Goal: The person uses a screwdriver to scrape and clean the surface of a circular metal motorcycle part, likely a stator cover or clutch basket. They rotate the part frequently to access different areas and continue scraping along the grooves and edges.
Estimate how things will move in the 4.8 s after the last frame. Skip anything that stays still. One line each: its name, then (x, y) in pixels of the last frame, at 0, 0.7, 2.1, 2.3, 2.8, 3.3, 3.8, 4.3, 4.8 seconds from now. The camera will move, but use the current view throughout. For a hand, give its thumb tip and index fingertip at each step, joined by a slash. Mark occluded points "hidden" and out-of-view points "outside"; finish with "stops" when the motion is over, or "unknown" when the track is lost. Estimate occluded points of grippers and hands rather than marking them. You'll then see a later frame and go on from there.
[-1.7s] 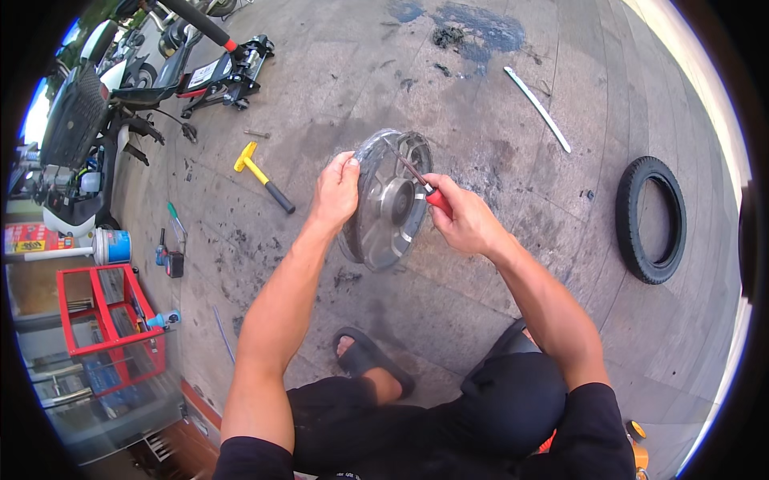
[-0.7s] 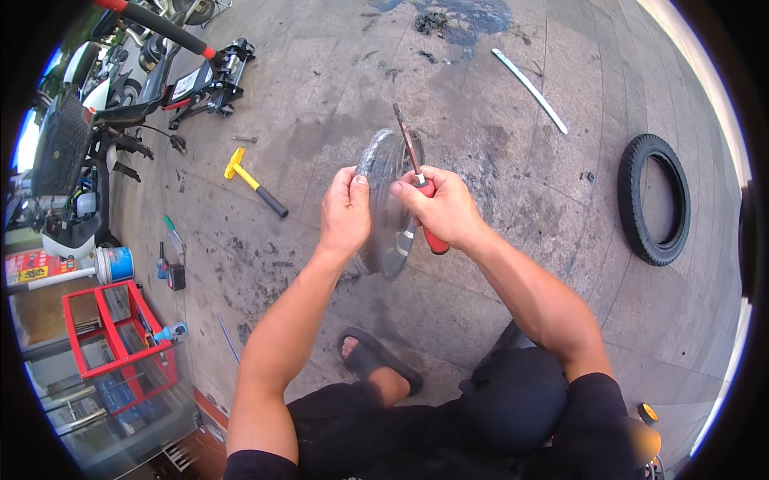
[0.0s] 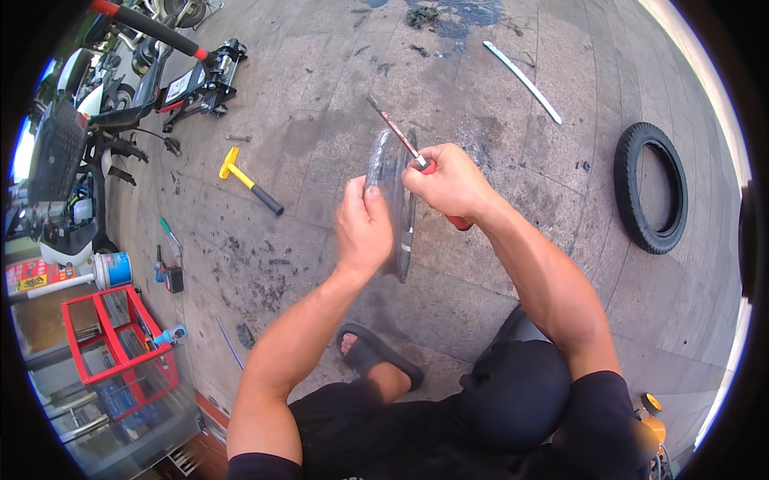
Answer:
spoked metal wheel rim: (394, 206) (390, 209) (392, 258) (392, 256) (390, 256) (396, 252) stops
red-handled screwdriver: (424, 164) (421, 169) (409, 230) (417, 233) (407, 237) (394, 245) (407, 239) (413, 233) (410, 241)
left hand: (373, 188)/(372, 180) (359, 201)/(361, 193) (325, 230)/(335, 235) (326, 227)/(336, 234) (328, 223)/(338, 228) (336, 218)/(345, 222) stops
right hand: (405, 178)/(413, 182) (390, 174)/(395, 183) (406, 224)/(410, 231) (410, 221)/(410, 234) (401, 230)/(400, 240) (389, 246)/(391, 253) (399, 233)/(399, 240) (406, 226)/(406, 239) (404, 237)/(404, 246)

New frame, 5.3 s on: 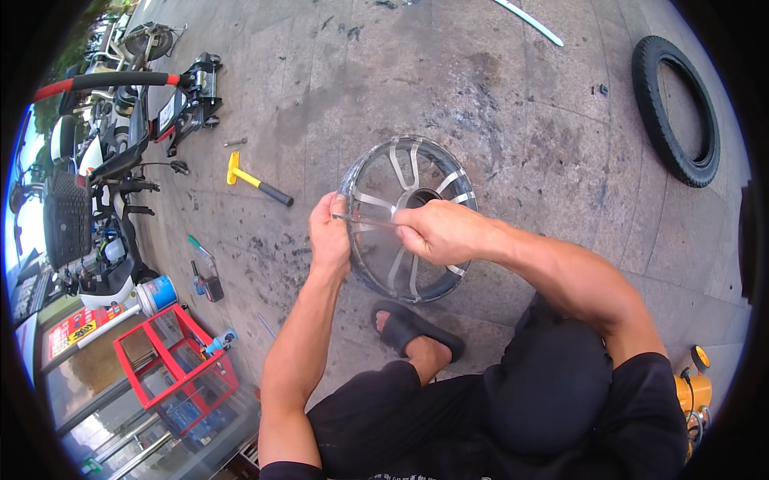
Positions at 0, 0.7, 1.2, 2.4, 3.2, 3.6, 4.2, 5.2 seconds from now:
spoked metal wheel rim: (406, 218) (407, 214) (411, 214) (404, 193) (402, 192) (402, 194) (401, 195) (399, 189)
red-handled screwdriver: (401, 228) (418, 212) (420, 191) (451, 161) (424, 174) (425, 182) (419, 175) (436, 150)
left hand: (338, 190)/(350, 195) (345, 179)/(356, 182) (350, 179)/(360, 181) (348, 176)/(357, 196) (343, 176)/(352, 198) (344, 177)/(355, 198) (341, 179)/(350, 195) (333, 173)/(343, 195)
right hand: (403, 233)/(410, 236) (423, 218)/(429, 215) (427, 200)/(431, 194) (446, 158)/(436, 155) (426, 180)/(426, 170) (426, 190)/(424, 179) (417, 174)/(416, 163) (432, 155)/(430, 145)

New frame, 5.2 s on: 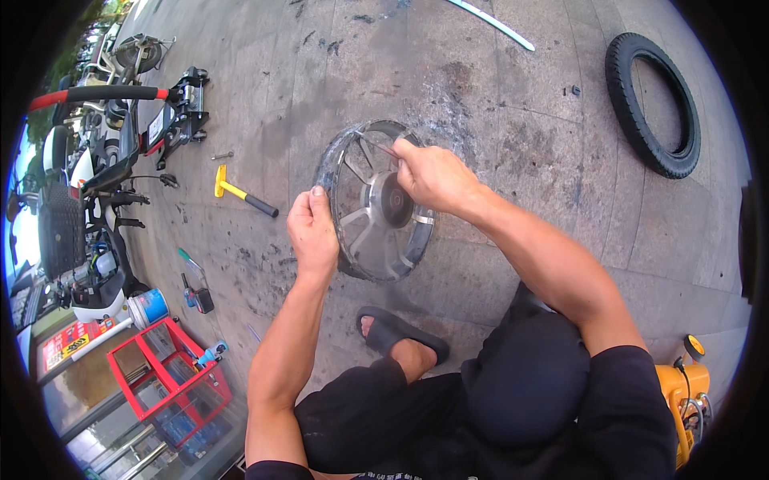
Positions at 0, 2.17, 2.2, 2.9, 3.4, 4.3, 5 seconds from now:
spoked metal wheel rim: (375, 200) (376, 198) (376, 197) (380, 202) (374, 199) (412, 200) (415, 196)
red-handled screwdriver: (407, 162) (400, 217) (401, 217) (420, 182) (402, 168) (439, 137) (449, 148)
left hand: (313, 188)/(323, 207) (327, 183)/(341, 185) (323, 181)/(338, 183) (338, 182)/(351, 190) (323, 178)/(339, 191) (405, 180)/(400, 184) (404, 174)/(399, 180)
right hand: (404, 167)/(402, 158) (398, 219)/(392, 228) (400, 221)/(395, 230) (410, 178)/(404, 182) (397, 170)/(394, 164) (408, 141)/(424, 152) (417, 162)/(434, 161)

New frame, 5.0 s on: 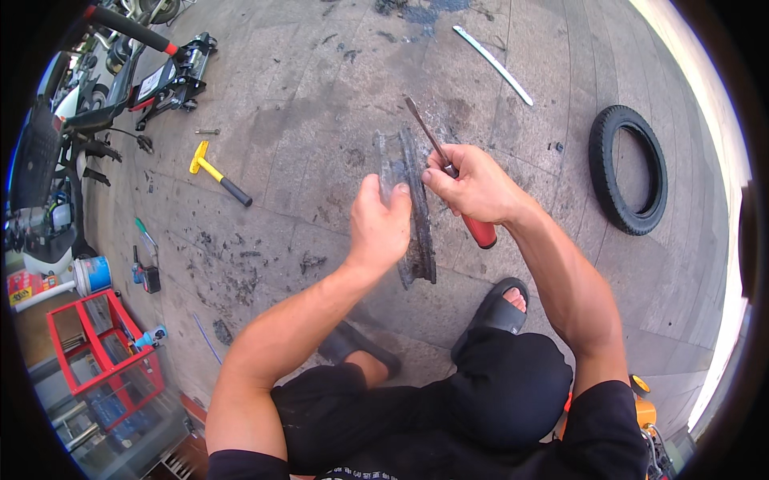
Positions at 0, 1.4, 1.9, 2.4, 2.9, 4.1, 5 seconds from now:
spoked metal wheel rim: (408, 209) (392, 182) (392, 182) (389, 180) (364, 194) (330, 204) (338, 195)
red-handled screwdriver: (451, 172) (449, 183) (441, 183) (434, 173) (483, 218) (485, 257) hidden
left hand: (402, 186)/(394, 191) (381, 189)/(377, 182) (384, 182)/(380, 181) (378, 176)/(372, 174) (333, 152)/(334, 148) (277, 209)/(279, 214) (321, 173)/(330, 176)
right hand: (420, 178)/(434, 180) (419, 185)/(420, 187) (424, 186)/(429, 189) (408, 178)/(417, 179) (472, 215)/(470, 198) (478, 236)/(488, 210) (344, 185)/(347, 192)

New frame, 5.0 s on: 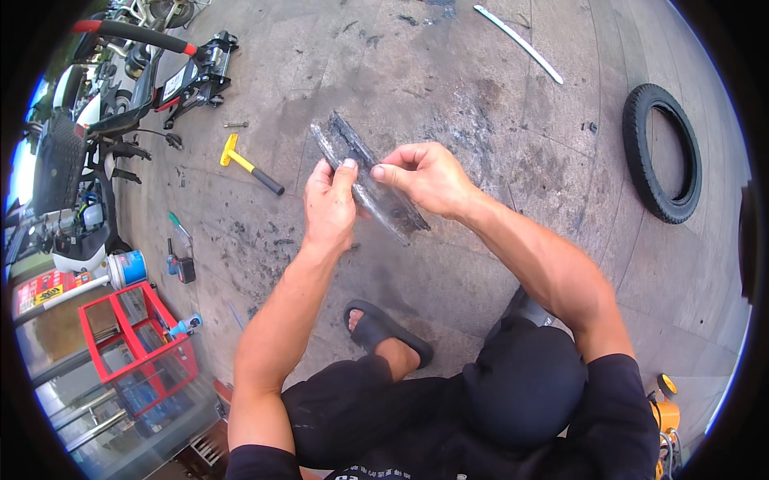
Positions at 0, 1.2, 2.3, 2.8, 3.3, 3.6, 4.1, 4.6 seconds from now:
spoked metal wheel rim: (369, 179) (397, 180) (413, 175) (405, 170) (417, 168) (406, 165) stops
left hand: (350, 157)/(360, 161) (370, 155)/(366, 167) (389, 142)/(384, 153) (379, 132)/(373, 145) (388, 129)/(383, 139) (374, 122)/(369, 133) (388, 142)/(372, 130) (383, 146)/(370, 134)
right hand: (374, 169)/(378, 175) (397, 150)/(409, 164) (432, 154)/(438, 164) (424, 156)/(429, 153) (445, 162)/(448, 172) (440, 169)/(439, 159) (432, 152)/(435, 157) (423, 143)/(427, 153)

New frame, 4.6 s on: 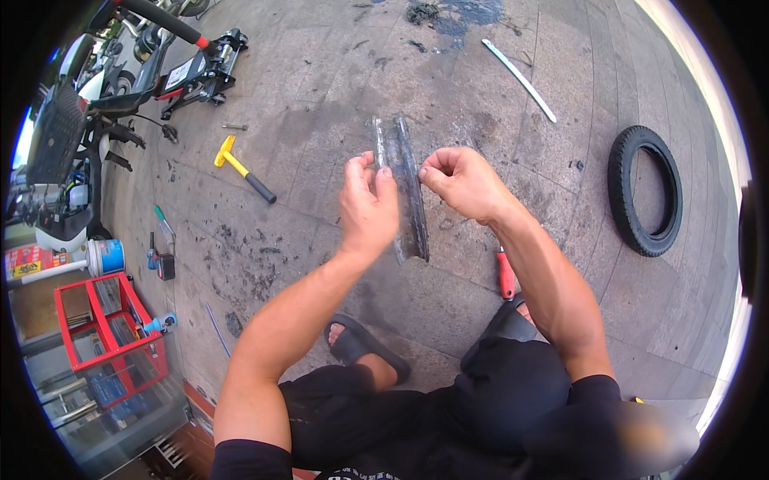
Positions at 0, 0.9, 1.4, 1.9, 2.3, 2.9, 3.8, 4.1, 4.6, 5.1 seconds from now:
spoked metal wheel rim: (401, 188) (394, 173) (380, 188) (387, 187) (388, 188) (387, 195) (388, 196) (385, 188) (282, 220) (137, 325)
left hand: (384, 169)/(372, 156) (374, 173)/(375, 173) (351, 162)/(358, 165) (354, 159)/(361, 160) (354, 167)/(362, 169) (357, 182)/(363, 180) (370, 193)/(370, 197) (374, 182)/(373, 187) (264, 243)/(275, 242) (142, 366)/(151, 369)
right hand: (422, 171)/(424, 180) (403, 163)/(418, 170) (393, 200)/(393, 191) (408, 186)/(410, 191) (399, 170)/(396, 173) (392, 179)/(395, 180) (395, 171)/(405, 172) (395, 178)/(405, 179) (304, 245)/(325, 238) (139, 351)/(143, 352)

